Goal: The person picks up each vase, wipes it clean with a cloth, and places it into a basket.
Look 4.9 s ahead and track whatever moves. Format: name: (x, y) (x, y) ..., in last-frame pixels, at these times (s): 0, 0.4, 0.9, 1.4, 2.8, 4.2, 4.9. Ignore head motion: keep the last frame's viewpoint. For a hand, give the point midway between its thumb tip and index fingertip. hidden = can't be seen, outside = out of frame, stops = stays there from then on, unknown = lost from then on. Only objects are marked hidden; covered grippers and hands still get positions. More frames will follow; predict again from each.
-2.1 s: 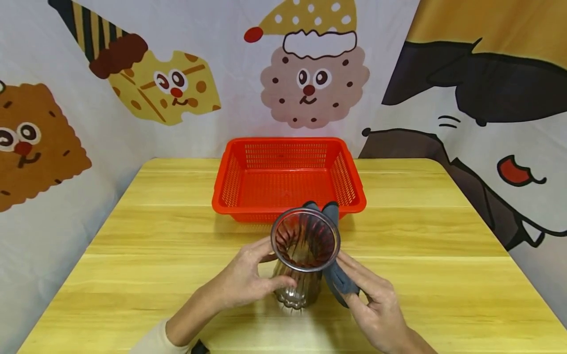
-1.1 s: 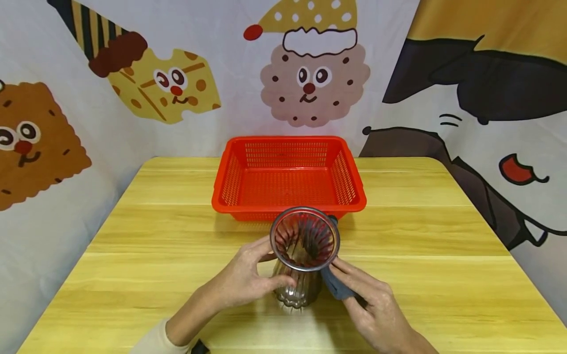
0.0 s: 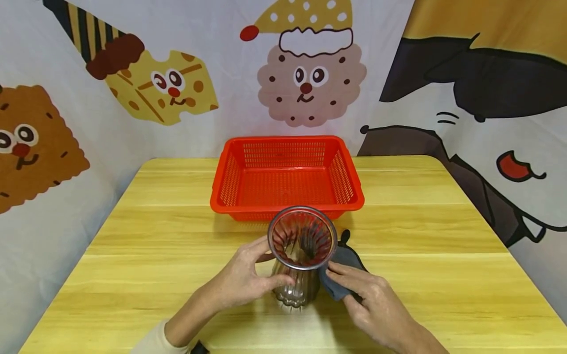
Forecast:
right hand: (336, 283) (336, 287) (336, 291) (342, 273) (345, 266) (332, 278) (337, 286)

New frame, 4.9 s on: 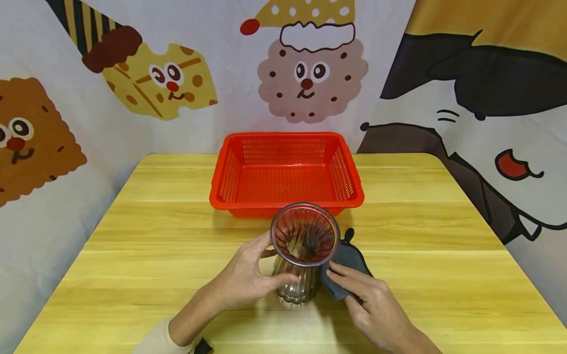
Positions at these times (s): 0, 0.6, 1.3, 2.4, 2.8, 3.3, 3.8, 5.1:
dark gray cloth: (344, 265) (350, 265) (353, 266) (342, 261) (339, 258) (334, 261) (332, 265) (355, 267)
right hand: (337, 284) (335, 288) (335, 288) (355, 260) (347, 265) (339, 273) (338, 277) (337, 291)

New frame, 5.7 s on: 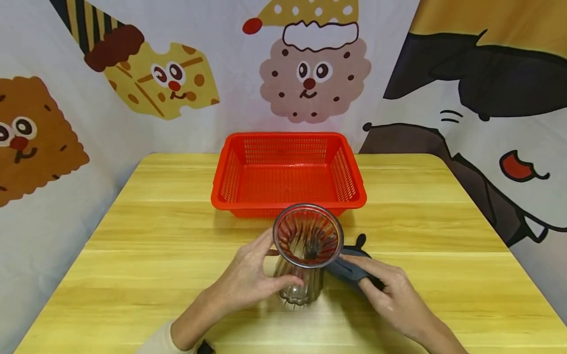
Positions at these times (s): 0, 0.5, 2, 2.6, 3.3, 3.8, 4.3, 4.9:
dark gray cloth: (347, 266) (352, 265) (337, 260) (338, 266) (351, 265) (354, 264) (356, 266) (351, 266)
right hand: (350, 266) (366, 255) (341, 273) (344, 278) (341, 284) (338, 285) (337, 287) (345, 269)

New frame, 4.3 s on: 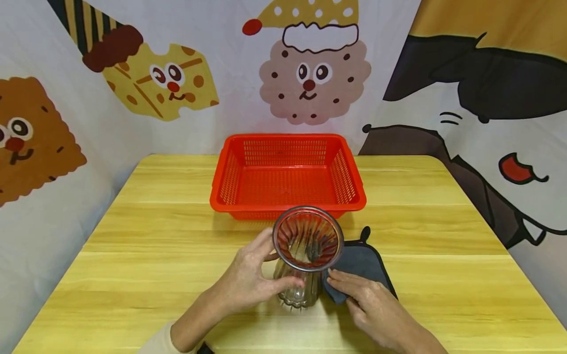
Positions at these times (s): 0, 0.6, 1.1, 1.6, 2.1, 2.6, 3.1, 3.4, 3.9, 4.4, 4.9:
dark gray cloth: (356, 268) (351, 269) (356, 266) (346, 263) (342, 262) (340, 262) (337, 262) (337, 263) (335, 267) (336, 270) (345, 267)
right hand: (337, 290) (345, 272) (371, 254) (357, 263) (349, 267) (345, 273) (343, 277) (342, 277) (339, 279) (342, 282) (341, 284)

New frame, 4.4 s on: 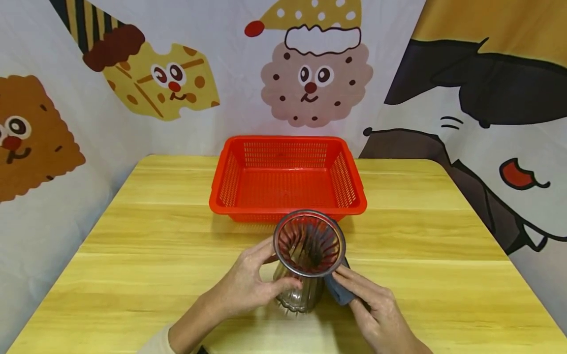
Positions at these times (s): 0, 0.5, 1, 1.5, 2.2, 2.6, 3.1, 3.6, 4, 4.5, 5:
dark gray cloth: (337, 274) (346, 271) (352, 271) (354, 272) (357, 280) (352, 269) (342, 267) (340, 266) (338, 266) stops
right hand: (342, 286) (342, 288) (338, 289) (337, 287) (359, 254) (366, 263) (352, 272) (345, 280) (341, 283) stops

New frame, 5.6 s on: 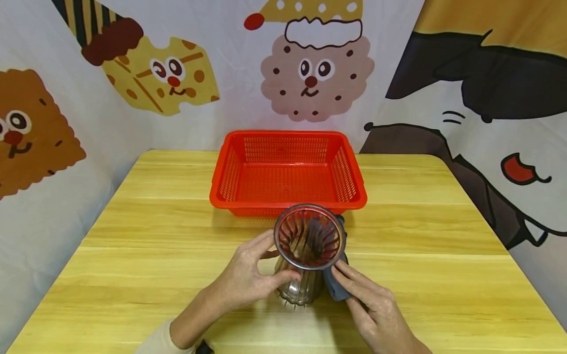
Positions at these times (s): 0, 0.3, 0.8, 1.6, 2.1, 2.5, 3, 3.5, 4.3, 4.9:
dark gray cloth: (336, 267) (337, 267) (345, 268) (355, 272) (355, 272) (355, 271) (354, 281) (343, 268) (337, 265) (336, 269)
right hand: (342, 282) (341, 284) (340, 289) (338, 294) (335, 294) (335, 289) (366, 262) (356, 267) (343, 277) (344, 281)

